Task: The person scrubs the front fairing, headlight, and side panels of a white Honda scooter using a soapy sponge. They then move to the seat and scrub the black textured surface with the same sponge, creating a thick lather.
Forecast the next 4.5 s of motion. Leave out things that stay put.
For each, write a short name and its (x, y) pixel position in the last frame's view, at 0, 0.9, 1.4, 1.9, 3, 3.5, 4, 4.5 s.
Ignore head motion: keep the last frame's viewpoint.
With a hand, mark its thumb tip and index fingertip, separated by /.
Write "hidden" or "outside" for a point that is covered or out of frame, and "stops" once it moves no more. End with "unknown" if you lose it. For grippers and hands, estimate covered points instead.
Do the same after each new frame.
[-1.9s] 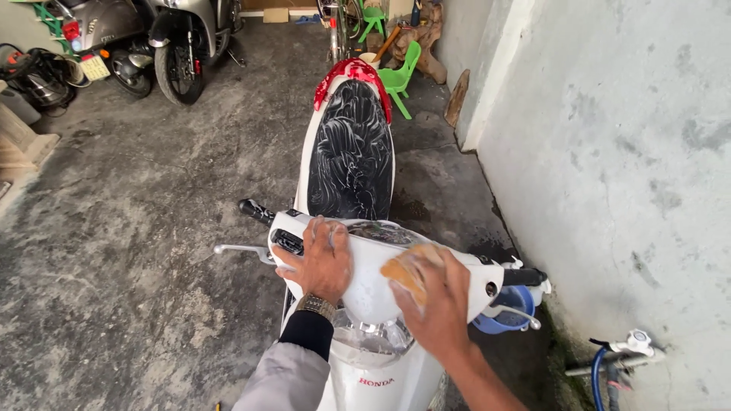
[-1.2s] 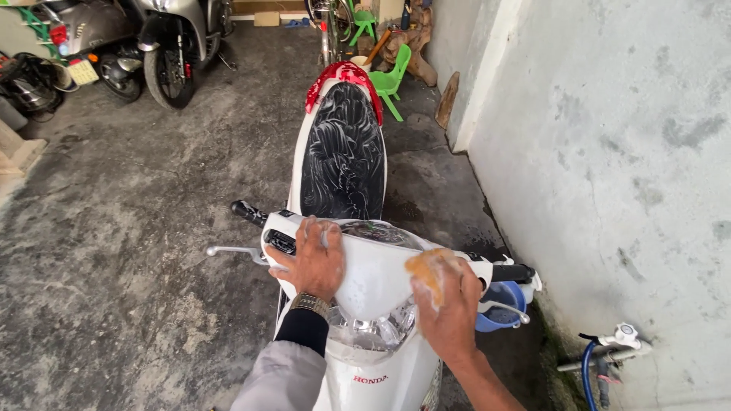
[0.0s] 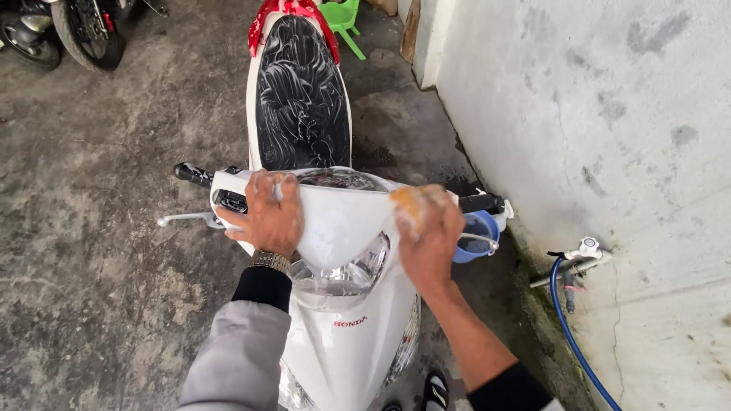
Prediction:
yellow-orange soapy sponge cloth: (413, 204) (342, 181) (369, 180) (462, 198) (421, 288) (389, 298) (383, 315) (339, 195)
left hand: (290, 180)/(281, 182) (286, 178)/(278, 180) (280, 194)/(283, 187) (288, 181)/(291, 181) (374, 211)/(341, 185) (369, 205)/(333, 184) (353, 196)/(328, 178) (305, 245)/(284, 221)
right hand: (397, 215)/(422, 196) (332, 165)/(340, 167) (365, 186)/(373, 176) (455, 203)/(466, 184) (409, 292)/(424, 274) (383, 294)/(392, 275) (388, 325)/(387, 294) (329, 221)/(339, 192)

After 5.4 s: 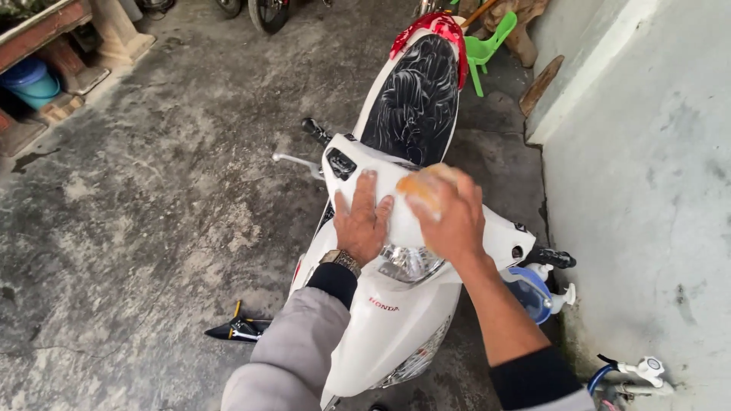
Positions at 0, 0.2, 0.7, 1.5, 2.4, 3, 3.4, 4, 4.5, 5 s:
yellow-orange soapy sponge cloth: (420, 191) (423, 179) (454, 219) (464, 199) (439, 176) (441, 172) (446, 167) (433, 157) (438, 160) (439, 147)
left hand: (391, 197)/(374, 171) (395, 194)/(384, 167) (411, 181)/(404, 165) (410, 178)/(400, 161) (415, 176)/(401, 158) (416, 173)/(393, 153) (438, 166)/(398, 158) (444, 164)/(401, 156) (444, 167)/(407, 154) (439, 169)/(397, 156)
right hand: (410, 198)/(432, 174) (416, 191)/(433, 166) (436, 226)/(462, 206) (454, 201)/(484, 192) (434, 177)/(431, 162) (435, 180)/(423, 160) (447, 174)/(430, 154) (433, 162)/(418, 148) (443, 163)/(421, 150) (450, 155)/(433, 140)

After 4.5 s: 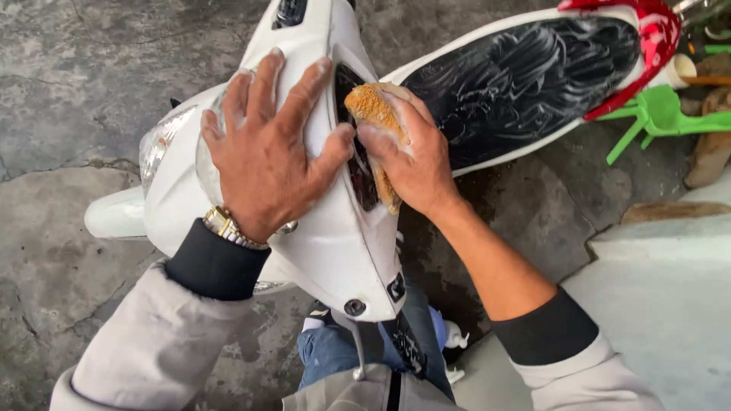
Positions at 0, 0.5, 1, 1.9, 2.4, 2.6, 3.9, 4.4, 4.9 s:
yellow-orange soapy sponge cloth: (375, 123) (397, 110) (449, 116) (459, 77) (477, 77) (467, 83) (487, 76) (499, 64) (485, 54)
left hand: (352, 133)/(323, 64) (367, 136)/(336, 67) (362, 88)/(293, 60) (475, 61)/(463, 33) (490, 113)/(464, 105) (484, 117)/(460, 107) (487, 95)/(460, 84) (509, 62)/(478, 51) (490, 41)/(468, 39)
right hand: (367, 130)/(374, 92) (397, 135)/(402, 95) (453, 123)/(439, 112) (459, 78)/(451, 66) (482, 85)/(471, 74) (473, 88)/(464, 85) (490, 83)/(487, 64) (548, 32)/(555, 20) (569, 7)/outside

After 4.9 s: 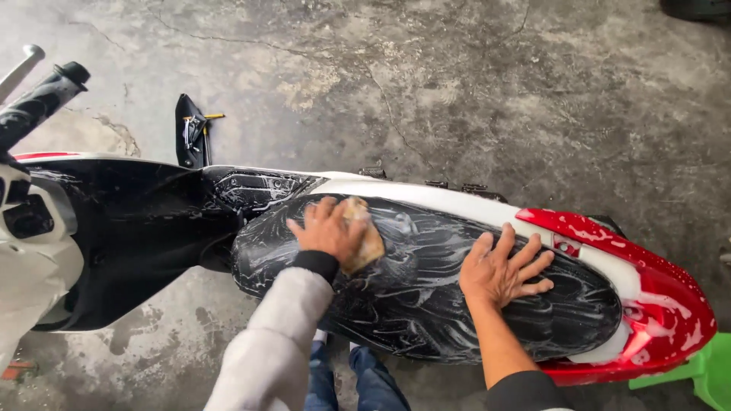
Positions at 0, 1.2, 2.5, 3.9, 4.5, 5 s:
yellow-orange soapy sponge cloth: (358, 233) (322, 250) (363, 249) (301, 261) (313, 247) (328, 251)
left hand: (368, 222)/(352, 204) (342, 248)/(322, 225) (384, 259)/(366, 221) (328, 265)/(302, 235) (342, 257)/(318, 226) (357, 265)/(323, 235)
right hand: (487, 236)/(508, 228) (489, 235)/(503, 233) (453, 252)/(484, 228) (442, 256)/(469, 233) (440, 250)/(463, 230) (448, 252)/(470, 231)

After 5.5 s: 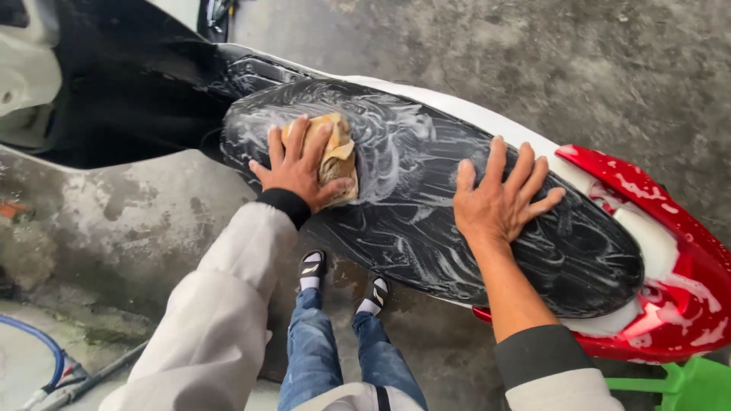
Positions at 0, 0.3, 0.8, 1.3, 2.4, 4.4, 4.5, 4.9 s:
yellow-orange soapy sponge cloth: (326, 155) (322, 155) (323, 152) (321, 145) (324, 137) (328, 152) (329, 156) (309, 141)
left hand: (348, 183)/(327, 127) (354, 177)/(325, 120) (355, 173)/(325, 118) (351, 167)/(323, 119) (344, 172)/(329, 122) (349, 180)/(323, 116) (350, 181)/(325, 116) (331, 158)/(298, 117)
right hand: (466, 167)/(499, 143) (461, 170)/(493, 147) (425, 195)/(467, 151) (342, 183)/(370, 153) (304, 180)/(299, 144) unknown

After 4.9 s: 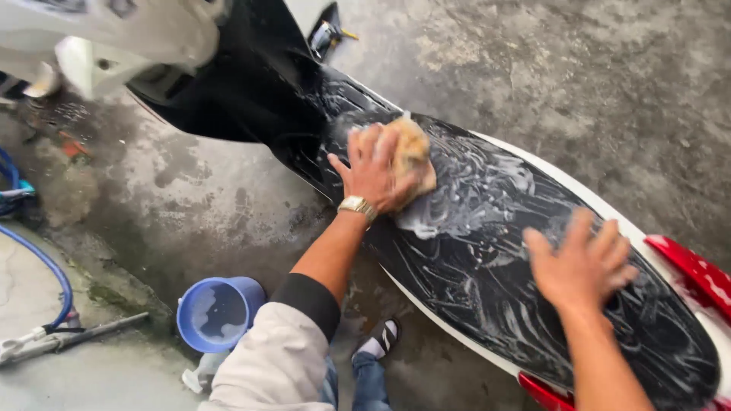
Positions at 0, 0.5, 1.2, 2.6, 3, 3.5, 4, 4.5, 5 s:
yellow-orange soapy sponge cloth: (404, 160) (415, 141) (355, 103) (348, 210) (342, 172) (400, 179) (421, 181) (414, 175) (606, 279)
left hand: (419, 180)/(402, 135) (428, 153)/(417, 117) (372, 104)/(366, 95) (351, 201)/(326, 198) (358, 168)/(342, 160) (414, 210)/(414, 164) (428, 182)/(423, 140) (401, 157)/(395, 116) (477, 186)/(434, 137)
right hand: (522, 232)/(568, 206) (491, 160)/(517, 151) (488, 148)/(514, 147) (490, 163)/(511, 158) (492, 163)/(512, 155) (494, 162)/(517, 153) (494, 161)/(520, 154) (393, 213)/(409, 144) (577, 261)/(640, 249)

